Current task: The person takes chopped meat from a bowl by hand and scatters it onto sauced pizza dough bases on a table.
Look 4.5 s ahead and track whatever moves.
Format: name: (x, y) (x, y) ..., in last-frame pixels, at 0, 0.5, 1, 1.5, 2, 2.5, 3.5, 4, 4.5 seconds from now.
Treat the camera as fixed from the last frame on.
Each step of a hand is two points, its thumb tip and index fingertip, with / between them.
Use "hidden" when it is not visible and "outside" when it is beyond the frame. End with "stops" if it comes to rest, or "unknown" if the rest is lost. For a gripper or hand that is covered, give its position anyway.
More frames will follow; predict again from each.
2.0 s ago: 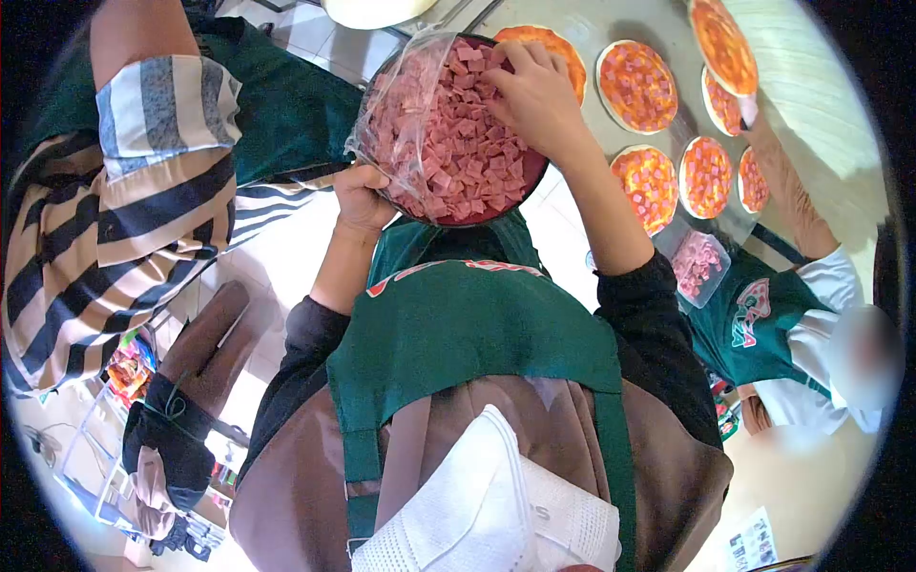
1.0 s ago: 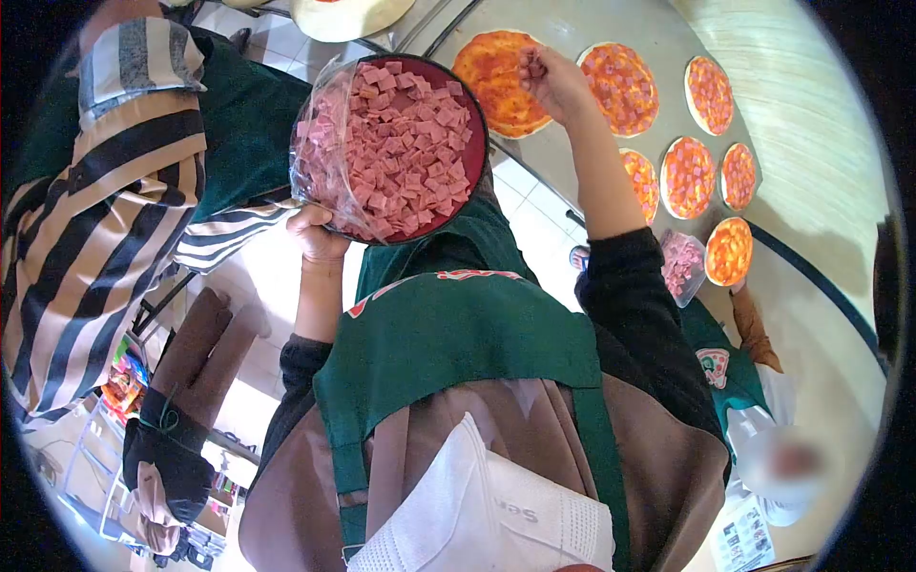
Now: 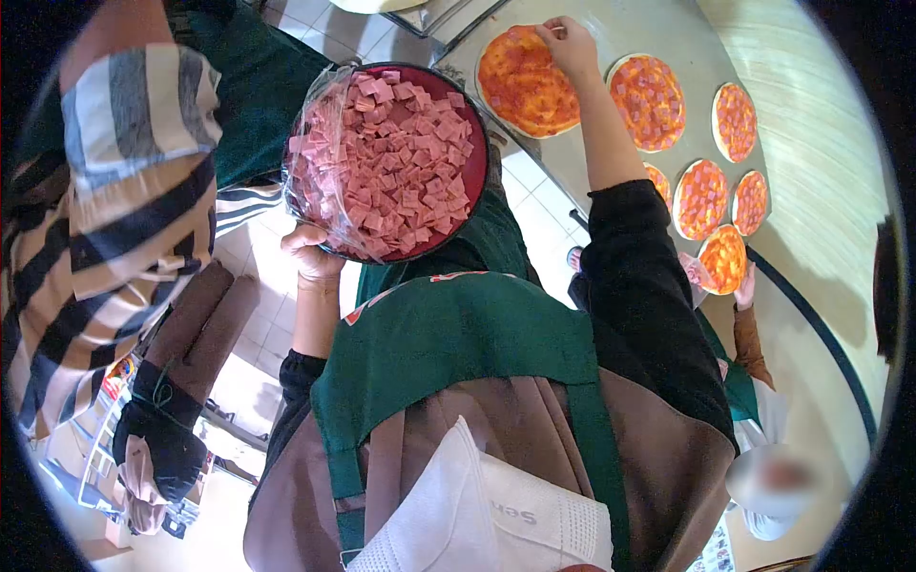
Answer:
red bowl of chopped meat with plastic wrap: (388, 163) (387, 157) (391, 165) (395, 143) (400, 148) (396, 196) (385, 201) (380, 198) (386, 191)
handful of chopped pink meat: (551, 33) (535, 50) (532, 51) (515, 18) (508, 27) (502, 37) (499, 52) (522, 70) (519, 90)
left hand: (313, 235)/(323, 172) (311, 230)/(321, 165) (313, 237)/(324, 173) (317, 206)/(329, 136) (319, 214)/(333, 142) (332, 265)/(332, 201) (326, 273)/(323, 208) (320, 272)/(319, 210) (321, 263)/(324, 202)
right hand: (536, 32)/(548, 25) (537, 49)/(531, 38) (526, 52)/(526, 47) (503, 20)/(509, 15) (492, 4)/(490, 1) (492, 41)/(493, 40) (501, 52)/(496, 53) (517, 73)/(517, 70) (515, 92)/(524, 89)

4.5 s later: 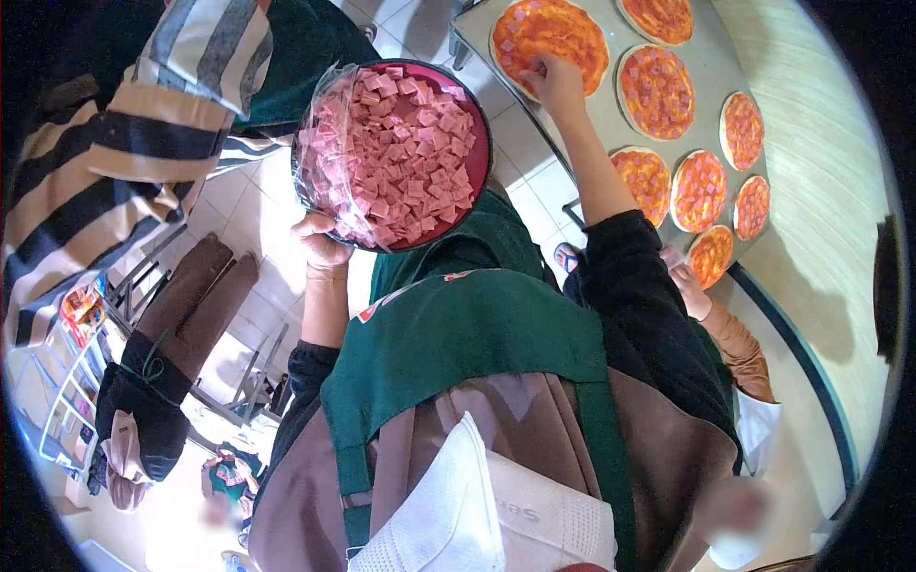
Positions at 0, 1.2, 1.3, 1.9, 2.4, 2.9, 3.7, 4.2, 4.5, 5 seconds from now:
red bowl of chopped meat with plastic wrap: (394, 154) (393, 159) (393, 157) (393, 153) (394, 154) (403, 147) (414, 140) (424, 127) (433, 120) (435, 133)
handful of chopped pink meat: (532, 70) (552, 106) (552, 106) (549, 104) (561, 108) (565, 103) (597, 102) (593, 87) hidden hidden
left hand: (321, 224)/(329, 162) (319, 221)/(330, 167) (320, 219)/(331, 165) (320, 217)/(329, 161) (319, 219)/(328, 159) (323, 210)/(335, 149) (327, 200)/(342, 137) (336, 182)/(352, 122) (347, 170)/(366, 112) (349, 187)/(372, 120)
right hand: (529, 71)/(538, 69) (549, 97)/(543, 94) (549, 99)/(546, 95) (543, 98)/(544, 101) (562, 96)/(558, 96) (563, 102)/(571, 102) (591, 102)/(603, 96) (585, 88)/(601, 82) (588, 81)/(602, 74) (452, 123)/(447, 89)

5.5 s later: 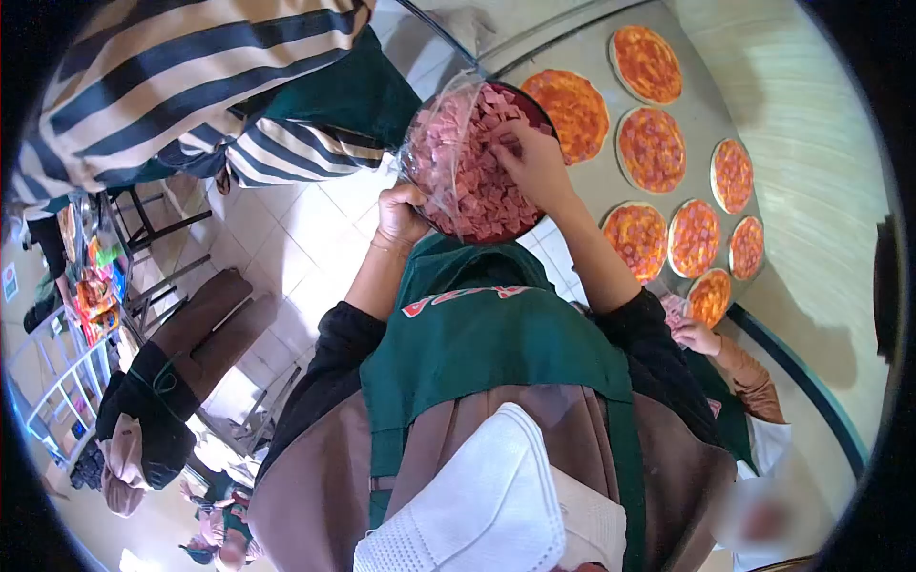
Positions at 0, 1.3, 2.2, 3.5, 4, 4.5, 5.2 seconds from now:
red bowl of chopped meat with plastic wrap: (479, 162) (482, 150) (476, 152) (469, 147) (461, 138) stops
handful of chopped pink meat: (501, 142) (611, 128) (611, 113) (600, 80) (589, 65) (605, 72) (585, 61)
left hand: (418, 196)/(439, 152) (417, 188)/(428, 143) (413, 186)/(423, 147) (404, 183)/(416, 143) (394, 173)/(407, 134) stops
right hand: (498, 151)/(503, 134) (605, 122)/(605, 122) (608, 111)/(611, 111) (594, 78)/(598, 78) (586, 64)/(587, 60) (610, 70)/(609, 65) (581, 60)/(582, 59)

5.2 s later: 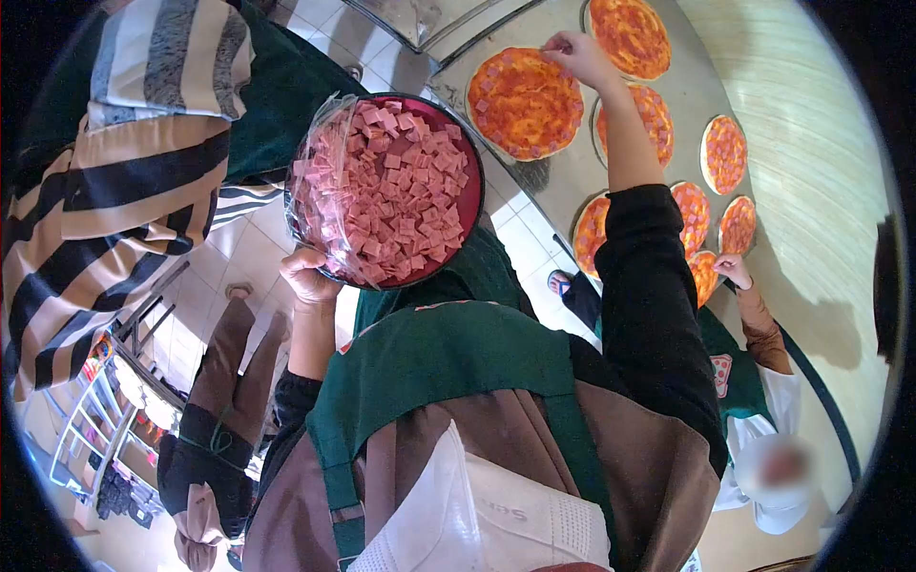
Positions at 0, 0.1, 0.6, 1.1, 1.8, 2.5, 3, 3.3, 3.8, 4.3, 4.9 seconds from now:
red bowl of chopped meat with plastic wrap: (386, 190) (384, 190) (381, 196) (378, 202) (365, 217) (363, 214) (358, 220) (367, 232) (374, 233) (377, 229) (360, 226)
handful of chopped pink meat: (551, 50) (539, 48) (540, 57) (556, 73) (511, 93) (506, 95) hidden hidden hidden hidden hidden
handful of chopped pink meat: hidden hidden hidden hidden hidden hidden hidden (364, 183) (382, 189) (395, 190) (503, 137)
right hand: (546, 50)/(548, 47) (534, 53)/(539, 50) (532, 64)/(535, 59) (557, 76)/(555, 59) (504, 95)/(507, 90) (503, 96)/(503, 87) (452, 126)/(462, 116) (368, 196)/(362, 170) (384, 199)/(375, 180) (406, 209)/(398, 187) (502, 131)/(500, 119)

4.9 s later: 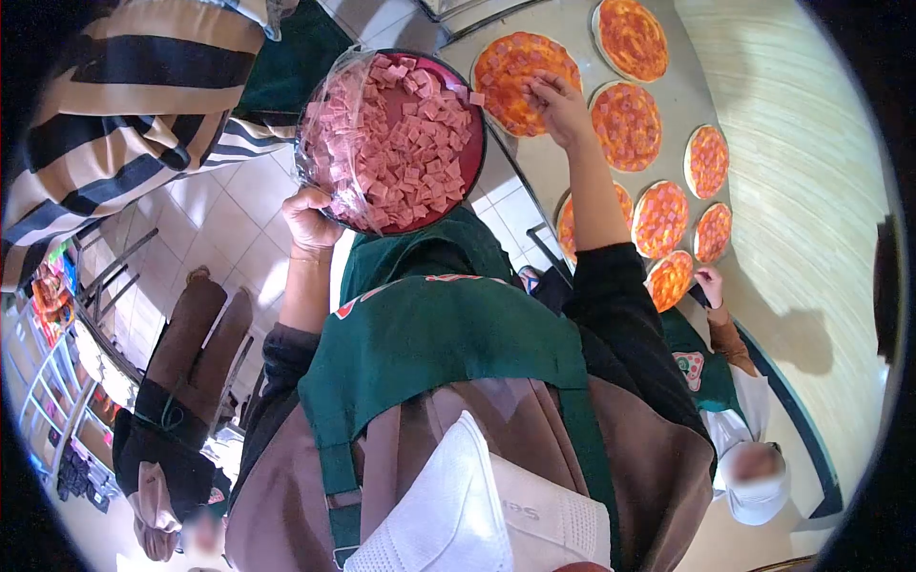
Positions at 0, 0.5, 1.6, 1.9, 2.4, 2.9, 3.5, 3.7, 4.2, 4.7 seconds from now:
red bowl of chopped meat with plastic wrap: (392, 142) (392, 141) (392, 141) (400, 142) (402, 142) (409, 143) (413, 139) (416, 137) (411, 144) (417, 138)
handful of chopped pink meat: (535, 90) (538, 92) (537, 94) (537, 92) (553, 108) (572, 109) (581, 100) (582, 99) (593, 110) (588, 106)
left hand: (319, 196)/(334, 143) (316, 202)/(332, 145) (319, 198)/(333, 144) (319, 202)/(339, 144) (325, 197)/(341, 141) (329, 198)/(348, 139) (330, 190)/(349, 134) (332, 188)/(352, 131) (329, 197)/(345, 142) (332, 192)/(351, 134)
right hand: (536, 83)/(533, 74) (532, 89)/(533, 82) (533, 95)/(536, 87) (529, 94)/(537, 89) (548, 107)/(553, 103) (567, 104)/(574, 102) (576, 96)/(580, 97) (575, 96)/(579, 96) (593, 106)/(590, 97) (584, 101)/(583, 98)

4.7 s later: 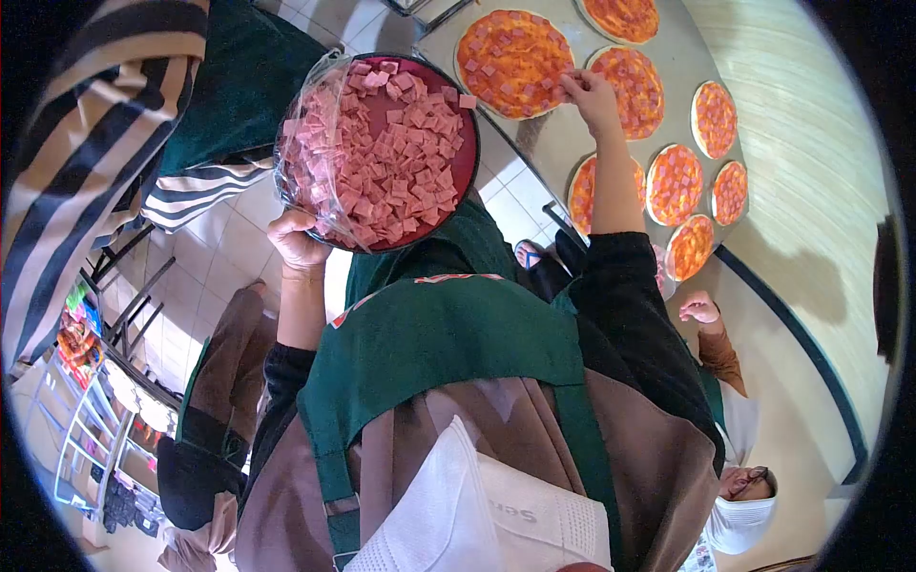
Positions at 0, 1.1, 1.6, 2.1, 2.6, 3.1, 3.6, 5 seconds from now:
handful of chopped pink meat: (570, 83) (566, 67) (565, 57) (559, 45) (549, 37) (565, 48) (531, 45) (528, 59)
right hand: (563, 79)/(563, 75) (557, 66)/(570, 63) (559, 54)/(564, 49) (563, 42)/(555, 36) (538, 40)/(551, 39) (565, 42)/(563, 36) (524, 45)/(536, 32) (522, 60)/(530, 52)

